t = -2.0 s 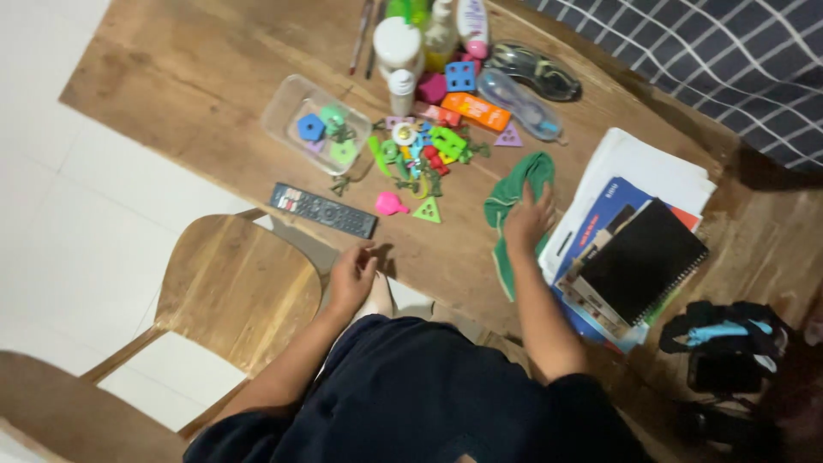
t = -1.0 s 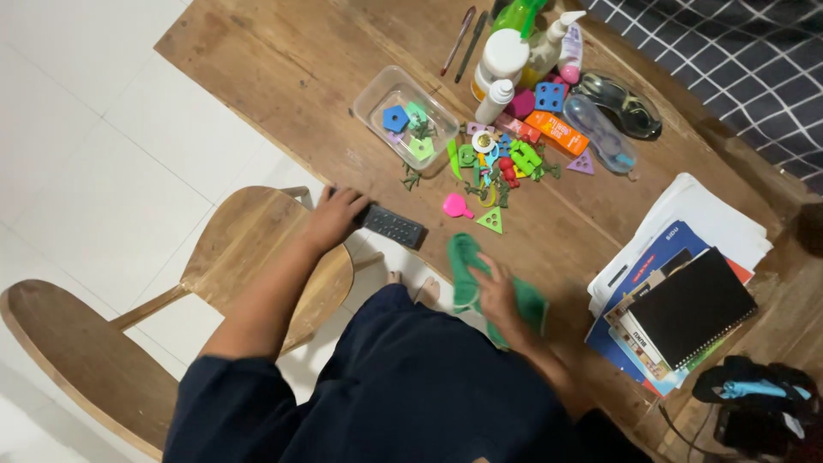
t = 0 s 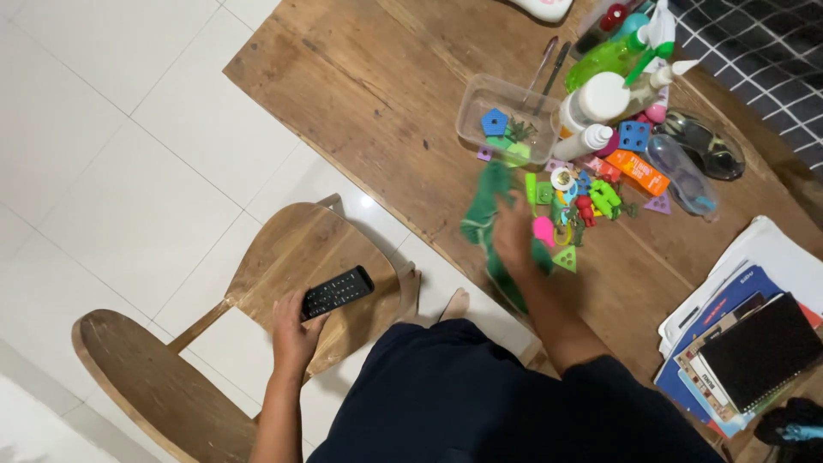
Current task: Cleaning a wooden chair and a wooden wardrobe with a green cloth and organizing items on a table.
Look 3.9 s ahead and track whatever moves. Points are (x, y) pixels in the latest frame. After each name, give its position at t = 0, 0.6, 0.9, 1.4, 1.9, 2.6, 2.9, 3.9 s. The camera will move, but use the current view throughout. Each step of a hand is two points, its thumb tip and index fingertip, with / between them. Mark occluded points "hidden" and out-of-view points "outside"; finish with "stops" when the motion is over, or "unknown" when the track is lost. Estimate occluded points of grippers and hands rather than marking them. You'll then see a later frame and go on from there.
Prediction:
green cloth: (499, 231) (428, 203) (511, 263) (528, 263) (570, 329) (576, 378) (624, 281) (598, 317)
black remote control: (331, 295) (344, 274) (389, 235) (453, 196) (478, 206) (483, 194) stops
left hand: (328, 315)/(307, 288) (343, 294)/(325, 267) (379, 253)/(371, 221) (433, 210)/(441, 177) (457, 215)/(472, 185) (591, 300)/(631, 284) (598, 283)/(626, 256) (416, 186)/(399, 154)
right hand: (488, 210)/(488, 197) (420, 187)/(414, 158) (505, 248)/(500, 221) (535, 250)/(530, 224) (575, 311)/(586, 291) (607, 382)/(622, 376) (661, 284)/(686, 266) (611, 331)/(633, 315)

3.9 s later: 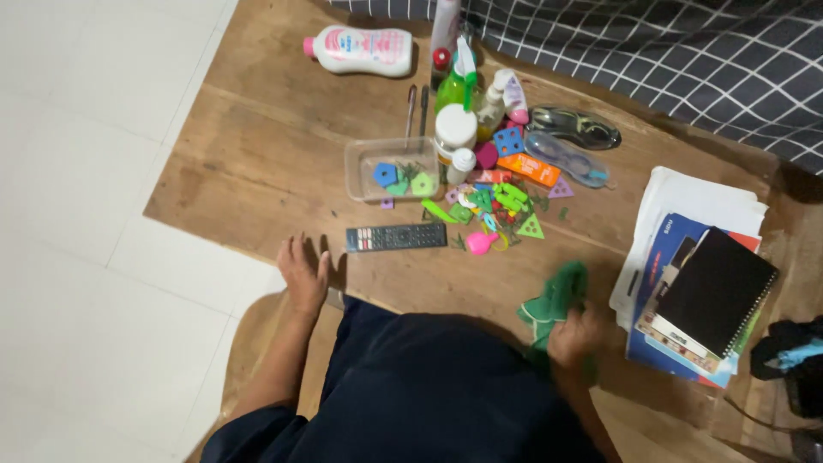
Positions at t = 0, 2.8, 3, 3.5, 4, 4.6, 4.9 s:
green cloth: (556, 309) (559, 302) (559, 302) (560, 290) (506, 238) stops
stack of notebooks and papers: (697, 279) (697, 279) (697, 279) (697, 279) (697, 279) (699, 290) (669, 294)
left hand: (326, 254)/(299, 233) (295, 290)/(302, 283) (351, 313)/(362, 308) (378, 334)/(383, 332) stops
right hand: (560, 321)/(572, 298) (687, 332)/(693, 340) (620, 309)/(667, 338) (584, 304)/(598, 299) (647, 332)/(649, 326) (676, 314)/(683, 309) (631, 319)/(641, 315)

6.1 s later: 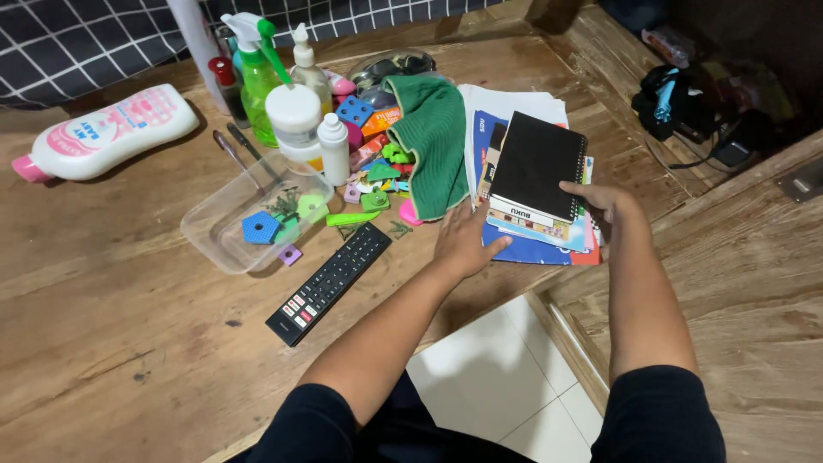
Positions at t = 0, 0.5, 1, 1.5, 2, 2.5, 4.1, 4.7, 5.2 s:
green cloth: (431, 144) (431, 144) (431, 144) (431, 144) (431, 144) (431, 144) (431, 144) (431, 144) (446, 128)
stack of notebooks and papers: (530, 176) (546, 192) (639, 130) (553, 182) (552, 181) (541, 193) stops
white printed document: hidden hidden hidden (559, 168) (559, 168) (558, 167) (407, 334) (107, 409) (126, 370)
left hand: (508, 241)/(485, 199) (517, 268)/(501, 221) (520, 262)/(512, 221) (515, 262)/(510, 233) (440, 363)/(450, 333) (287, 325)/(288, 310) (268, 367)/(306, 322) outside (6, 342)/outside
right hand: (560, 187)/(562, 202) (584, 209)/(576, 219) (676, 152)/(696, 127) (551, 215)/(552, 193) (542, 232)/(559, 197) (568, 222)/(573, 215) (608, 270)/(617, 265) (321, 342)/(313, 332) (456, 181)/(471, 183)

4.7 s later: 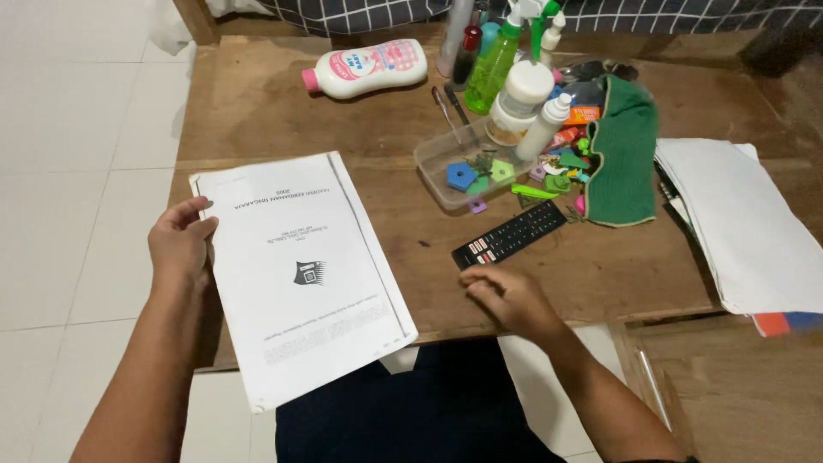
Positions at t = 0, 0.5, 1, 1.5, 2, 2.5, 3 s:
green cloth: (622, 152) (621, 140) (680, 232) (360, 281) stops
white printed document: (306, 277) (322, 254) (334, 252) (294, 228) (294, 209) stops
white baby bottle with pink cap: (368, 68) (368, 68) (368, 68) (368, 68) (376, 75) (322, 37) (747, 111)
left hand: (215, 221)/(208, 204) (243, 204)/(243, 194) (256, 204)/(258, 189) (242, 203)/(242, 192) (249, 196)/(243, 189) (245, 197)/(241, 192) (235, 191)/(231, 184)
right hand: (474, 288)/(466, 277) (611, 193)/(625, 199) (670, 153)/(680, 150) (364, 183)/(362, 156) (360, 100)/(334, 67) (337, 71)/(340, 4) (702, 141)/(738, 107)

